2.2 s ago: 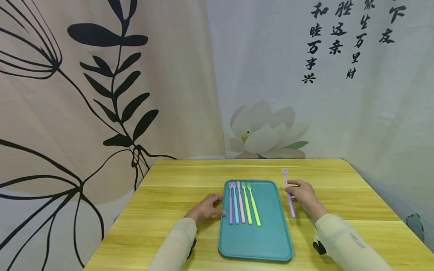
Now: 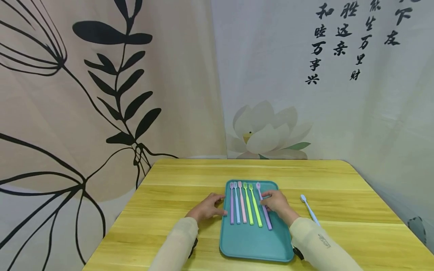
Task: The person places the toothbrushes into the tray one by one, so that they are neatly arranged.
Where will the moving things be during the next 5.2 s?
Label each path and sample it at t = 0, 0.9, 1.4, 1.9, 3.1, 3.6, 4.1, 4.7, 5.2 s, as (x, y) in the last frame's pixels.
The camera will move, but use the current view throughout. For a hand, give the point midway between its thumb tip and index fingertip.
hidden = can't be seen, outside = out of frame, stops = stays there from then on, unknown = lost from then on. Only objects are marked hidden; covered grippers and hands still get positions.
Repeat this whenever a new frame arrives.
right hand: (258, 200) (260, 198) (275, 187) (292, 189) (306, 209) (305, 210) (304, 210) (304, 208) (303, 204)

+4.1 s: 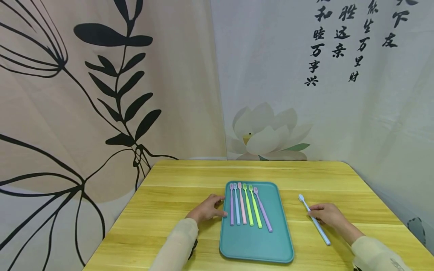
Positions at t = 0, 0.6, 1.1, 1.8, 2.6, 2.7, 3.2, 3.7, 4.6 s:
light blue toothbrush: (314, 219) (314, 217) (312, 213) (300, 202) (288, 197) (287, 197) (279, 198) (273, 202) (267, 209)
right hand: (304, 211) (304, 209) (303, 205) (293, 195) (280, 188) (279, 189) (272, 191) (266, 194) (263, 203)

